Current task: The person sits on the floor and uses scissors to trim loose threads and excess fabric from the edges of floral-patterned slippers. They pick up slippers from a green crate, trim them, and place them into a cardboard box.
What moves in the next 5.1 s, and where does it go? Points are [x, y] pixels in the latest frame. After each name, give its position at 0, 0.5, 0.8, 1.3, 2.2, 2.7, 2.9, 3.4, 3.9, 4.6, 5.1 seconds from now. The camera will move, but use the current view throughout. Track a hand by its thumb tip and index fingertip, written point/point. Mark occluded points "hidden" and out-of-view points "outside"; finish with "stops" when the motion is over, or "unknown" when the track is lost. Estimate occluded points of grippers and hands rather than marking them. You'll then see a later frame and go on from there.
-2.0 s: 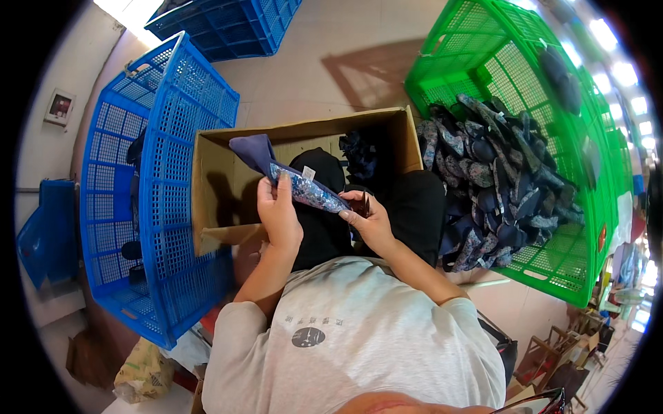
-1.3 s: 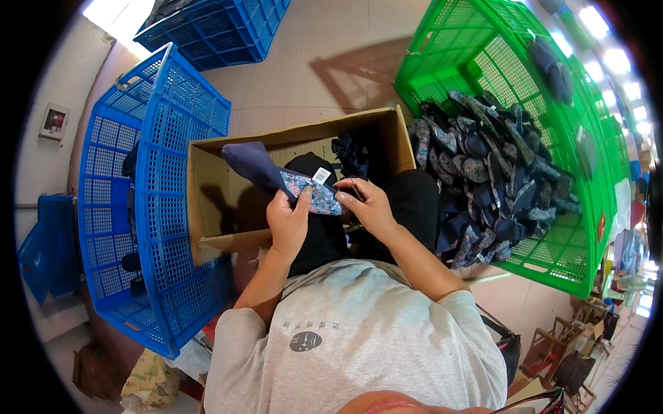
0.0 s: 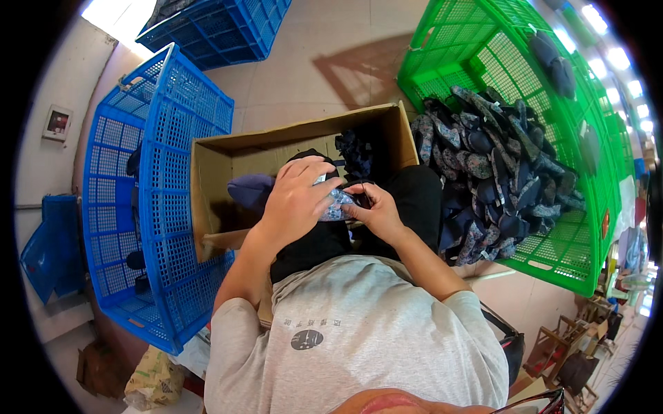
navy slipper with floral lining: [288, 195] [295, 208] [298, 209] [297, 211] [324, 197] [327, 177] [353, 157] [383, 182] [335, 197] [323, 184] [326, 182]
small thread scissors: [362, 198] [366, 211] [358, 207] [351, 209] [381, 196] [380, 184] [422, 164] [420, 181] [380, 173] [327, 165] [334, 154]
left hand: [326, 200]/[335, 184] [339, 195]/[336, 195] [339, 191]/[336, 188] [339, 188]/[337, 186] [327, 155]/[327, 149] [336, 199]/[342, 169] [356, 194]/[358, 161] [380, 189]/[378, 180] [318, 198]/[313, 197] [303, 184]/[296, 173] [316, 198]/[310, 192]
right hand: [344, 208]/[347, 193] [350, 225]/[351, 206] [362, 209]/[357, 202] [350, 218]/[346, 209] [364, 197]/[359, 192] [368, 184]/[360, 188] [402, 164]/[395, 161] [399, 186]/[401, 176] [329, 219]/[329, 205] [310, 182]/[316, 180] [316, 169]/[320, 170]

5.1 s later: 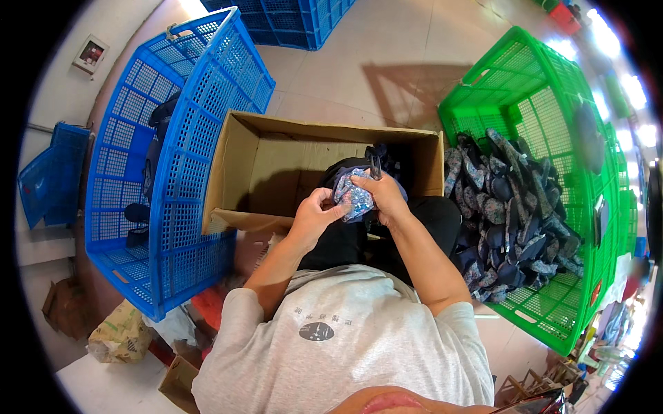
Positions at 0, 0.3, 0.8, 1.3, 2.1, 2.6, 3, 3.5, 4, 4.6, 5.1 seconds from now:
navy slipper with floral lining: [360, 193] [358, 193] [349, 189] [344, 187] [357, 200] [346, 190] [339, 189] [342, 195] [347, 210] [333, 206] [342, 205]
small thread scissors: [375, 168] [377, 168] [374, 170] [361, 191] [380, 199] [366, 198] [360, 194] [373, 200] [395, 213] [382, 230] [390, 220]
left hand: [348, 205]/[342, 197] [350, 219]/[339, 206] [337, 213]/[328, 205] [313, 190]/[315, 183] [346, 205]/[352, 186] [332, 162]/[331, 162] [327, 160]/[325, 155] [319, 180]/[327, 169] [306, 170]/[329, 146] [302, 157]/[299, 148] [312, 161]/[309, 154]
right hand: [354, 177]/[358, 178] [355, 177]/[358, 178] [350, 176]/[358, 177] [343, 194]/[347, 189] [375, 209]/[377, 187] [367, 209]/[361, 195] [360, 204]/[356, 192] [364, 213]/[362, 201] [384, 237]/[378, 218] [369, 238]/[366, 226] [373, 218]/[375, 217]

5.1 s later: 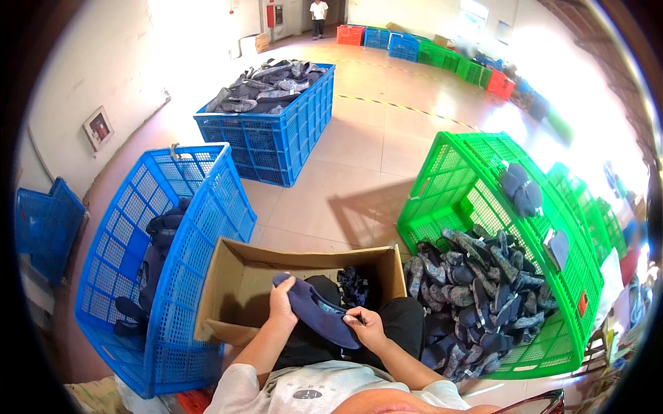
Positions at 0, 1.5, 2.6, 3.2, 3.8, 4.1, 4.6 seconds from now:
navy slipper with floral lining: [317, 312] [353, 297] [368, 312] stops
small thread scissors: [357, 319] [408, 299] [421, 305] stops
left hand: [291, 279]/[288, 274] [305, 278]/[313, 271] [329, 291]/[347, 292] [335, 292]/[350, 294] [333, 293]/[348, 297] stops
right hand: [343, 319]/[345, 318] [403, 292]/[395, 301] [416, 298]/[407, 299] stops

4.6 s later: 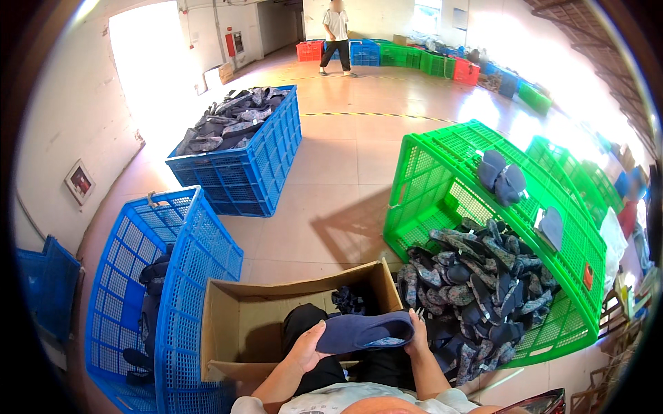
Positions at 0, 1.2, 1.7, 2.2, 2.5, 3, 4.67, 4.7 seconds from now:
left hand: [321, 322]/[337, 324] [321, 322]/[332, 325] [322, 319]/[331, 321] [326, 326]/[336, 327] [329, 328]/[336, 329] stops

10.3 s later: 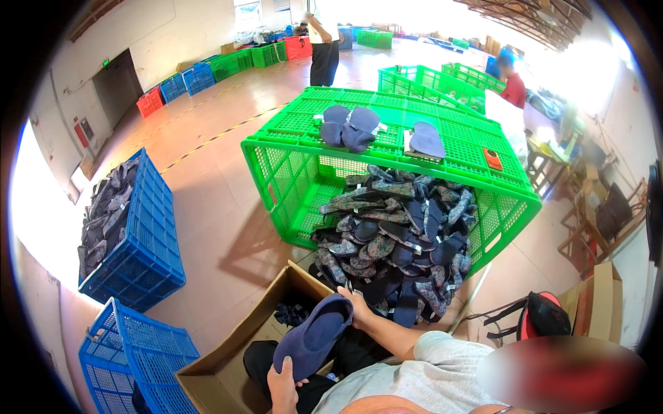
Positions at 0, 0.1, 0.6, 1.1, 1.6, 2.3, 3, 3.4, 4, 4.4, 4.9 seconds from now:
navy slipper with floral lining: [313, 335] [312, 336] [311, 337] [311, 340] [323, 341] [208, 366] hidden hidden hidden hidden hidden
small thread scissors: [349, 288] [348, 288] [348, 289] [346, 290] [352, 285] [345, 299] [322, 325] [353, 308] [419, 158] hidden hidden
left hand: [285, 356]/[291, 357] [284, 357]/[290, 357] [282, 357]/[288, 357] [285, 362]/[294, 360] [286, 360]/[306, 355] [221, 397]/[226, 389] [304, 361]/[300, 352] [355, 318]/[355, 322] [418, 161]/[418, 156] [415, 164]/[408, 163] [415, 169]/[403, 167]
right hand: [341, 286]/[337, 297] [340, 287]/[337, 299] [340, 288]/[335, 300] [340, 289]/[335, 297] [346, 283]/[340, 295] [338, 284]/[338, 293] [326, 316]/[313, 323] [350, 305]/[331, 305] [419, 290]/[413, 289] [465, 263]/[472, 264] [501, 242]/[508, 243]

